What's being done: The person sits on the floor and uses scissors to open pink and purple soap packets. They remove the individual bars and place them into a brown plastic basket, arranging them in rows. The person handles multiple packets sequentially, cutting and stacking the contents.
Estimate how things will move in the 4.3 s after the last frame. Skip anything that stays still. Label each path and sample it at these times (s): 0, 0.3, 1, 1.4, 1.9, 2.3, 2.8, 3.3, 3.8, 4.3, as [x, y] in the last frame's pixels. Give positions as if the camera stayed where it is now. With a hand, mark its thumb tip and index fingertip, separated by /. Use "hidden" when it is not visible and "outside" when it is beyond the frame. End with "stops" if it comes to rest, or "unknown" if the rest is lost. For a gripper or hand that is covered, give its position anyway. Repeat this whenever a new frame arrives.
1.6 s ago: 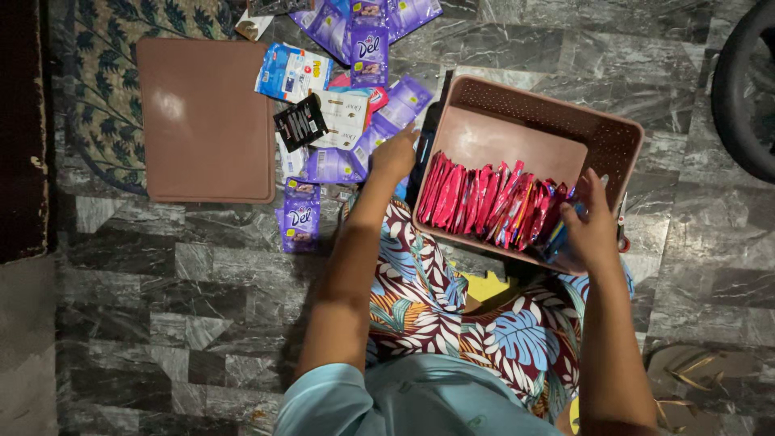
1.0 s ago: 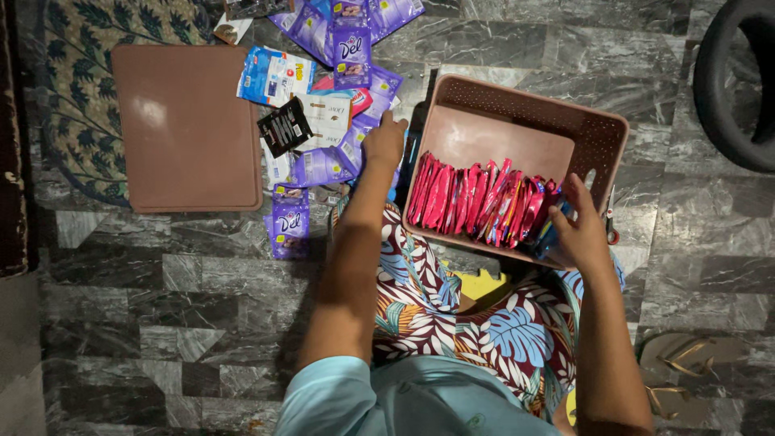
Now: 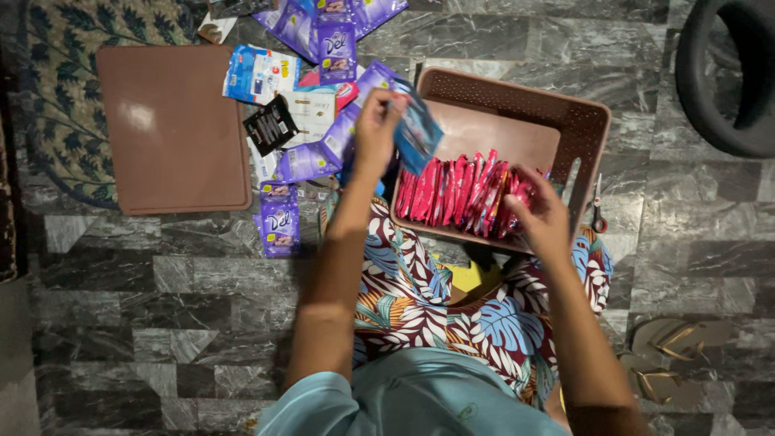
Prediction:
blue detergent sachet: [414, 126] [511, 179] [550, 203] [546, 206] [539, 214] [535, 222] stops
long blue soap bar: [373, 188] [373, 188] [373, 188] [373, 188] [373, 188] [373, 188] [373, 188] [373, 188] [362, 142] [372, 138]
strip of purple sachets: [335, 139] [335, 139] [335, 139] [335, 139] [335, 139] [329, 147] [334, 135] [328, 143] [317, 146] [317, 146]
left hand: [402, 101]/[399, 103] [489, 159]/[476, 152] [520, 218]/[538, 197] [525, 216]/[537, 186] [404, 147]/[399, 148] [366, 146]/[357, 110] [332, 130]/[338, 118] [355, 161]/[363, 155] [351, 157]/[353, 117] [374, 166]/[359, 120]
right hand: [507, 200]/[520, 169] [493, 198]/[497, 186] [523, 225]/[537, 195] [528, 221]/[545, 193] [532, 217]/[567, 187] [525, 210]/[548, 178] [514, 212]/[533, 178] [506, 218]/[521, 182] [498, 218]/[509, 181] [415, 147]/[423, 118]

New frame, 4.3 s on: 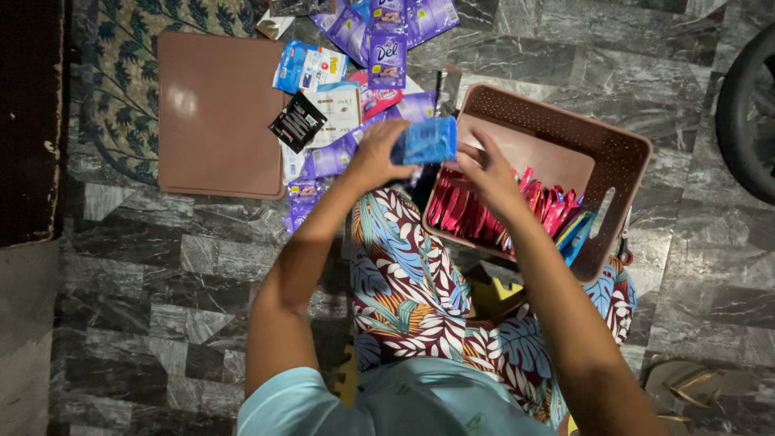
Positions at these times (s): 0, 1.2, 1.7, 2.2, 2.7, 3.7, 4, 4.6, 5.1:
long blue soap bar: [426, 140] [559, 158] [538, 145] [534, 136] [540, 134] [543, 157] stops
strip of purple sachets: [354, 143] [354, 143] [354, 143] [354, 143] [354, 143] [386, 155] [407, 188] [447, 254] [459, 269]
left hand: [415, 171]/[407, 124] [503, 144]/[513, 138] [500, 144]/[505, 139] [495, 143]/[502, 144] [491, 145]/[497, 133] [388, 142]/[388, 129] [403, 177]/[400, 167] [455, 239]/[452, 231] [470, 254]/[484, 243]
right hand: [462, 156]/[472, 129] [600, 178]/[600, 167] [587, 172]/[590, 162] [587, 164]/[591, 151] [585, 167]/[591, 154] [528, 242]/[529, 235] [484, 264]/[480, 251] [508, 264]/[505, 257] [513, 266]/[509, 260]

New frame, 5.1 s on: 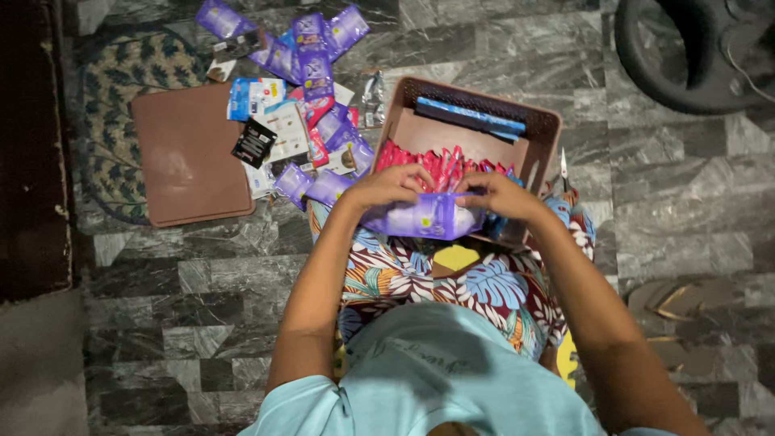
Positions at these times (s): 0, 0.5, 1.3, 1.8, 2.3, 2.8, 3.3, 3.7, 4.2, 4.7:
strip of purple sachets: [406, 216] [414, 218] [417, 221] [420, 215] [416, 189] [427, 178] [420, 201] [432, 198] [431, 205] [442, 203]
left hand: [417, 203]/[428, 191] [454, 207]/[448, 208] [456, 222]/[450, 216] [455, 205]/[449, 202] [439, 167]/[444, 165] [439, 189]/[436, 171] [448, 203]/[453, 193] [458, 187]/[458, 187] [457, 208]/[446, 203] [447, 212]/[448, 202]
right hand: [459, 205]/[456, 202] [463, 204]/[463, 208] [464, 231]/[474, 225] [466, 223]/[465, 212] [467, 180]/[474, 168] [483, 182]/[483, 174] [459, 205]/[455, 185] [468, 191]/[470, 195] [464, 210]/[475, 206] [462, 219]/[465, 210]

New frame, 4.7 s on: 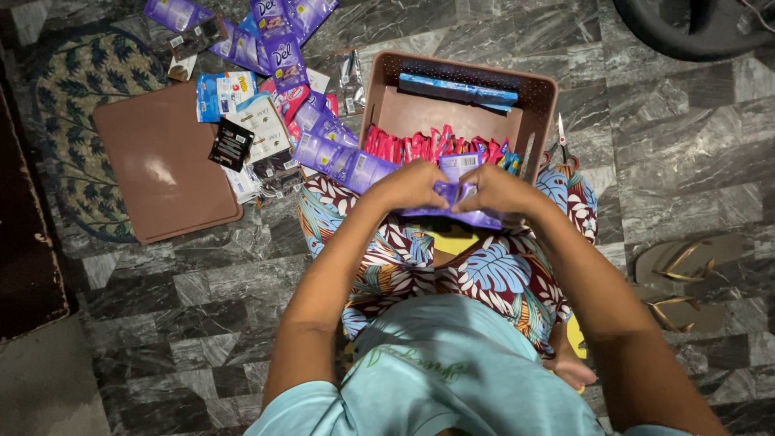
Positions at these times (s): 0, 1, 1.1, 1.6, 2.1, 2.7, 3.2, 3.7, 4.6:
strip of purple sachets: [436, 200] [436, 165] [437, 164] [440, 197] [437, 196] [443, 206] [445, 201] [437, 184] [443, 192]
left hand: [442, 209]/[442, 197] [445, 167]/[441, 143] [429, 174]/[429, 156] [457, 192]/[451, 169] [450, 184]/[448, 180] [454, 210]/[441, 195] [449, 211]/[446, 197] [438, 168]/[438, 159] [440, 195]/[441, 181]
right hand: [458, 214]/[462, 203] [462, 173]/[461, 164] [477, 169]/[476, 155] [455, 182]/[455, 160] [460, 181]/[460, 181] [464, 210]/[462, 200] [463, 214]/[466, 201] [463, 190]/[465, 174] [478, 194]/[483, 166]

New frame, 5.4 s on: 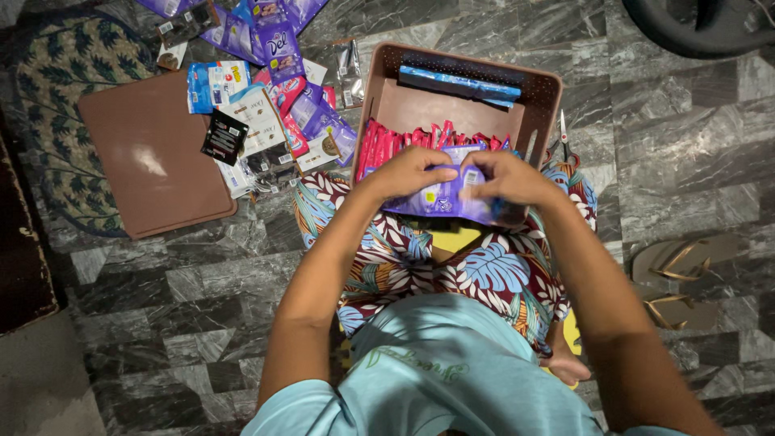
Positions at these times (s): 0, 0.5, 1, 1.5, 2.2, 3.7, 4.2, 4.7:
strip of purple sachets: [441, 194] [443, 202] [439, 198] [441, 183] [440, 199] [443, 213] [441, 196] [434, 181]
left hand: [453, 181]/[447, 179] [453, 205]/[446, 201] [443, 197]/[443, 189] [453, 169]/[451, 155] [439, 199]/[443, 187] [444, 214]/[437, 200] [442, 179]/[437, 175] [398, 155]/[402, 148]
right hand: [466, 196]/[463, 184] [467, 201]/[462, 195] [468, 196]/[465, 189] [457, 206]/[455, 157] [455, 200]/[450, 155] [458, 218]/[458, 206] [467, 184]/[467, 177] [465, 200]/[463, 163]

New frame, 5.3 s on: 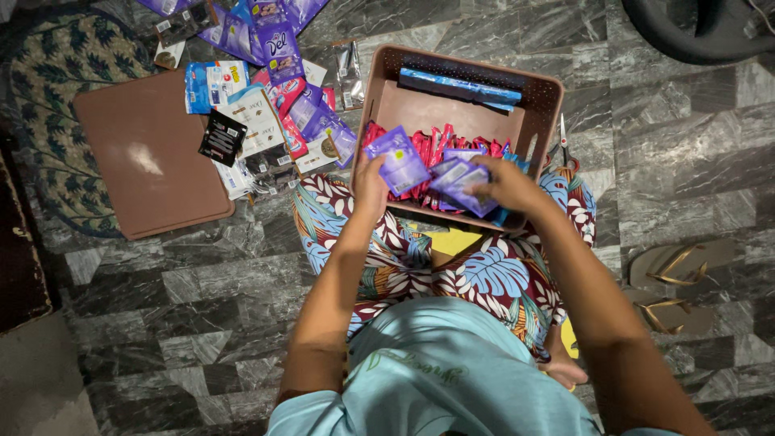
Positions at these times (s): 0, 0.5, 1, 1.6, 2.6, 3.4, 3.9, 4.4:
strip of purple sachets: [426, 173] [438, 173] [408, 166] [439, 174] [447, 158] [409, 90] [401, 87] [396, 94]
left hand: [383, 157]/[381, 143] [425, 154]/[420, 142] [381, 148]/[395, 141] [433, 159]/[432, 145] [401, 148]/[422, 139] [381, 114]/[379, 95] [390, 131]/[382, 87] [390, 121]/[384, 97]
right hand: [467, 193]/[466, 162] [436, 173]/[444, 157] [472, 179]/[482, 155] [458, 152]/[450, 151] [430, 172]/[439, 154] [404, 111]/[424, 90] [386, 94]/[422, 91] [397, 115]/[397, 113]

